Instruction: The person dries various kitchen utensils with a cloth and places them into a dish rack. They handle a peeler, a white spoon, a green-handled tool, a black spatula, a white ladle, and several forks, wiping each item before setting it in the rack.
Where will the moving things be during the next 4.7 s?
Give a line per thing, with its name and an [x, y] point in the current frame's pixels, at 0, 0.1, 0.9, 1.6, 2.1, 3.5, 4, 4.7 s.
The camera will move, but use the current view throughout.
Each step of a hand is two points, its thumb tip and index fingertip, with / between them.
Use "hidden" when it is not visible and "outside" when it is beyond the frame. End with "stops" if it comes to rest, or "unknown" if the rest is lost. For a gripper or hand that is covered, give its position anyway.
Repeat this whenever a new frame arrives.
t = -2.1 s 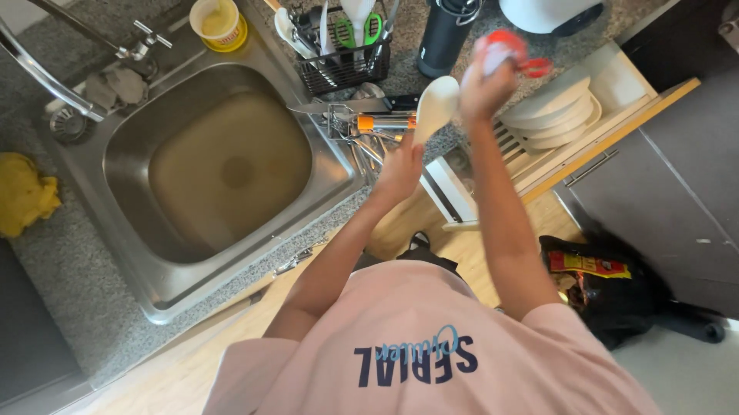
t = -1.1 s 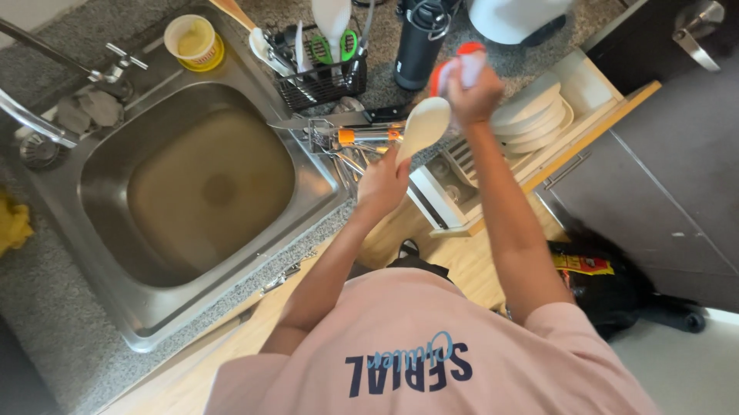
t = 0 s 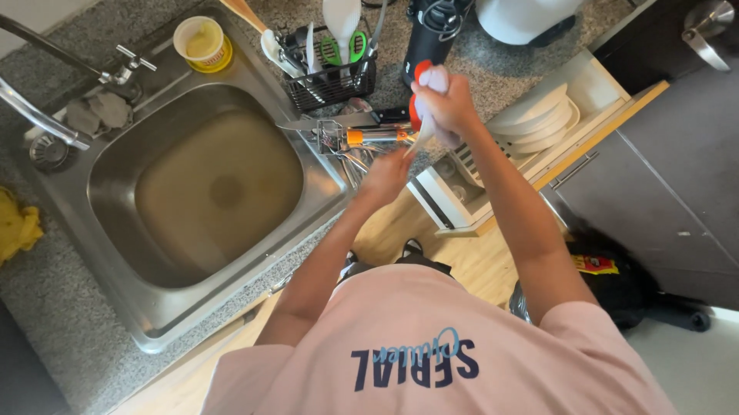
white cloth with red trim: [430, 95] [430, 97] [401, 129] [423, 125] [423, 121] [436, 128] [438, 127] [420, 119]
cream rice paddle: [420, 136] [416, 134] [400, 94] [388, 117] [372, 116] hidden hidden hidden
white rice paddle: [342, 20] [342, 20] [342, 20] [342, 20] [342, 20] [342, 20] [342, 20] [379, 75]
left hand: [412, 154]/[408, 158] [406, 155]/[402, 157] [398, 152]/[403, 146] [388, 128]/[376, 115] [357, 108]/[357, 105] [306, 40]/outside [343, 7]/outside outside
right hand: [415, 88]/[420, 83] [418, 73]/[421, 73] [420, 94]/[407, 109] [402, 126]/[405, 125] [398, 143]/[408, 130] [439, 116]/[441, 116] [441, 115]/[441, 117] [414, 113]/[416, 110]

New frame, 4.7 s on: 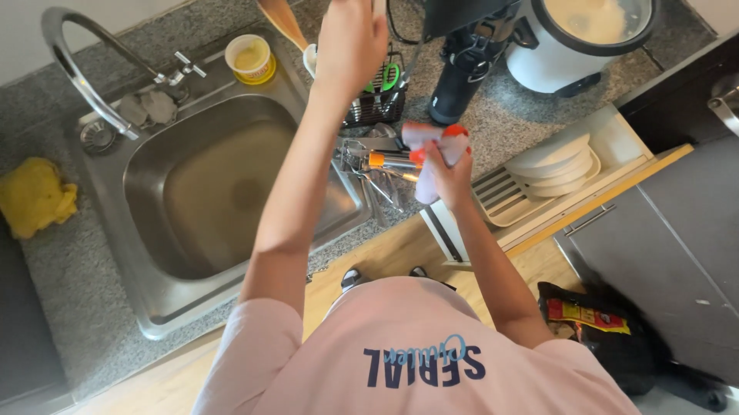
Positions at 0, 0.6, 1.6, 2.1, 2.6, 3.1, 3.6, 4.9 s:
white cloth with red trim: [434, 153] [443, 159] [448, 125] [445, 170] [432, 139] [426, 155] [422, 164] [421, 136]
white rice paddle: [397, 110] [417, 143] [432, 148] [439, 150] [431, 146] [397, 154] [387, 142] [440, 148]
left hand: [379, 16]/[371, 7] [396, 153]/[387, 143] [422, 186]/[419, 186] [417, 178]/[417, 192] [420, 175]/[426, 190] [397, 162]/[389, 151] [381, 133]/[384, 140] [428, 160]/[433, 174]
right hand: [429, 147]/[431, 144] [427, 144]/[435, 144] [428, 136]/[446, 121] [447, 137]/[433, 130] [460, 134]/[426, 125] [403, 165]/[409, 155] [402, 179]/[412, 158] [471, 135]/[438, 124]

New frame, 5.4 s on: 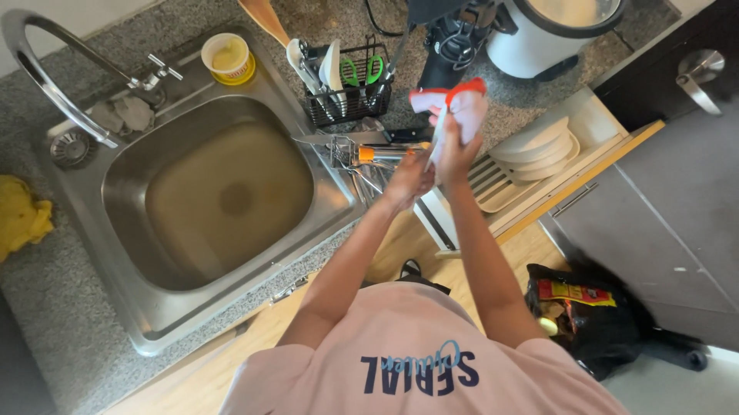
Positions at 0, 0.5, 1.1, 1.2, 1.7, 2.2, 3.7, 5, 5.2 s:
white cloth with red trim: [460, 106] [435, 136] [419, 151] [426, 153] [432, 148] [435, 152] [434, 157] [419, 158] [416, 159]
white rice paddle: [439, 133] [407, 139] [330, 109] [276, 89] [310, 79] [303, 80] stops
green-handled scissors: [363, 70] [363, 70] [363, 70] [363, 70] [363, 70] [363, 70] [357, 33] [394, 163] [389, 162]
left hand: [430, 148]/[431, 167] [404, 145]/[392, 132] [294, 91]/[293, 90] [241, 70]/[243, 81] [297, 65]/[289, 71] [386, 99]/[387, 83] [375, 42]/[378, 36] [399, 169]/[401, 158] [398, 164]/[395, 161]
right hand: [449, 117]/[451, 103] [413, 150]/[420, 133] [406, 163]/[413, 148] [411, 164]/[418, 151] [417, 156]/[423, 147] [420, 155]/[423, 150] [420, 161]/[425, 154] [418, 120]/[412, 128] [421, 113]/[408, 131]

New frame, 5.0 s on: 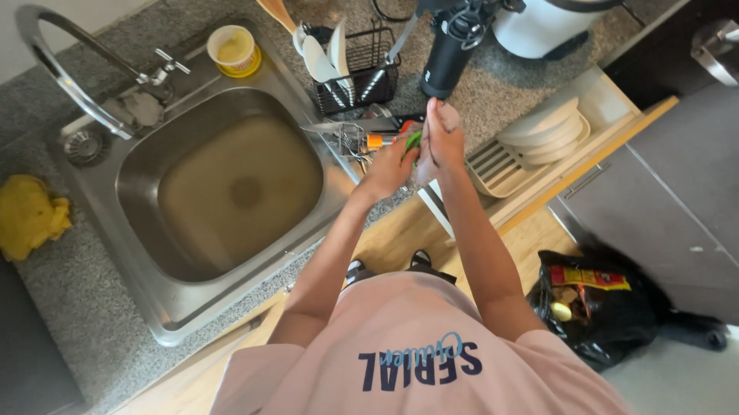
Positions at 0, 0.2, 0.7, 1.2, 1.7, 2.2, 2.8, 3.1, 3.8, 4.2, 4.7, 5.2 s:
white cloth with red trim: [434, 141] [431, 142] [464, 118] [485, 90] [430, 127] [439, 121] [436, 109] [470, 83] [476, 81] [426, 137] [440, 130] [400, 155]
green-handled scissors: [413, 139] [409, 138] [389, 146] [396, 181] [398, 140] [403, 140] [409, 144] [412, 153] [423, 146] [401, 117] [399, 130] [366, 144]
left hand: [415, 151]/[417, 140] [414, 146]/[411, 144] [390, 143]/[395, 154] [385, 176]/[394, 185] [404, 148]/[405, 144] [397, 147]/[407, 149] [409, 146]/[416, 155] [396, 156]/[402, 167] [411, 147]/[413, 162] [389, 120]/[401, 128] [406, 160]/[404, 158] [377, 136]/[384, 144]
right hand: [434, 102]/[427, 110] [436, 94]/[423, 114] [500, 79]/[480, 87] [479, 78]/[440, 83] [415, 117]/[417, 119] [427, 121]/[429, 111] [457, 76]/[441, 89] [477, 56]/[476, 60] [485, 51]/[479, 69] [428, 113]/[424, 118] [426, 115]/[428, 118] [400, 133]/[395, 134]

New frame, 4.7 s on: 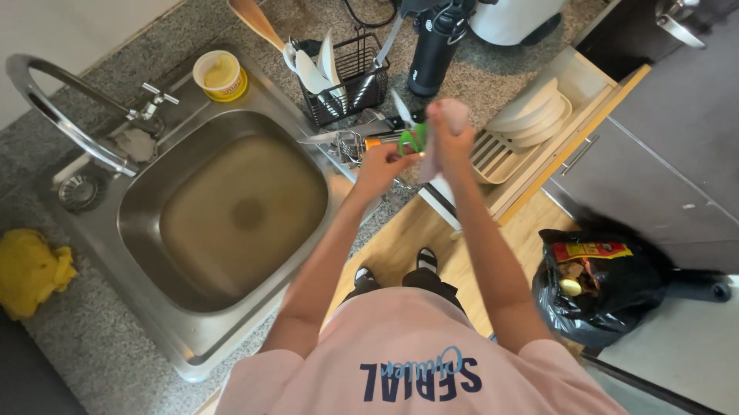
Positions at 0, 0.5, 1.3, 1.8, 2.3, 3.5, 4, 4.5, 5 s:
white cloth with red trim: [446, 124] [409, 155] [440, 126] [463, 133] [466, 130] [474, 67] [515, 75] [604, 77] [495, 116]
green-handled scissors: [410, 130] [381, 149] [401, 134] hidden hidden [379, 94] stops
black spatula with metal handle: [394, 31] [394, 31] [394, 31] [394, 31] [408, 31] [449, 153] [446, 163] [445, 159] [480, 178]
left hand: [416, 159]/[413, 157] [386, 139]/[392, 146] [390, 122]/[385, 141] [368, 38]/[362, 39] [405, 47]/[399, 45] [446, 169]/[444, 166] [433, 186]/[428, 191] [428, 183]/[426, 184] [460, 190]/[458, 206]
right hand: [431, 112]/[432, 115] [407, 133]/[401, 135] [421, 116]/[430, 120] [455, 122]/[457, 121] [459, 122]/[457, 122] [446, 96]/[472, 66] [492, 78]/[503, 67] [598, 63]/[589, 64] [517, 65]/[499, 83]

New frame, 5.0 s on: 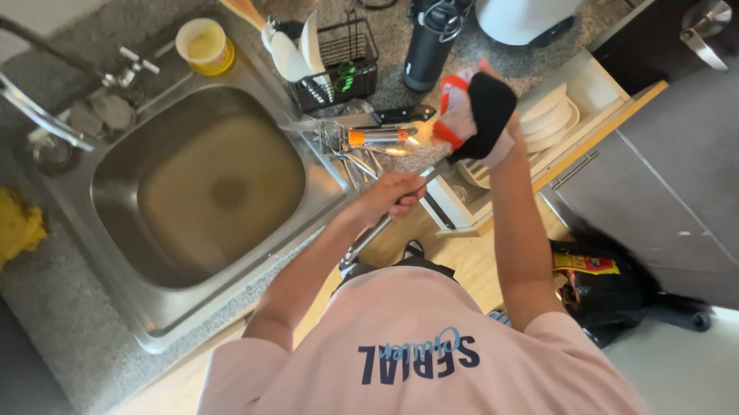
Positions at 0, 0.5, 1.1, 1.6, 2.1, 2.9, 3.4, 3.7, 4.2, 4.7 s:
white cloth with red trim: [460, 110] [509, 48] [587, 112] [450, 90] [447, 84] [554, 34] [487, 76] [530, 50] [448, 99] [446, 130]
black spatula with metal handle: [439, 171] [442, 160] [420, 147] [410, 137] [403, 135] [421, 135] [435, 137] [414, 139] [432, 176] [395, 124]
left hand: [421, 181]/[417, 197] [422, 181]/[421, 196] [416, 171]/[420, 181] [412, 160]/[410, 170] [404, 158]/[404, 166] [418, 158]/[421, 170] [433, 162]/[437, 173] [408, 166]/[411, 177] [412, 189]/[407, 206] [389, 144]/[399, 157]
right hand: [486, 58]/[465, 76] [539, 35]/[524, 29] [593, 123]/[598, 95] [425, 101]/[443, 80] [407, 101]/[420, 89] [553, 24]/[564, 27] [505, 54]/[485, 66] [543, 31]/[550, 44] [476, 62]/[454, 66] [478, 115]/[448, 99]

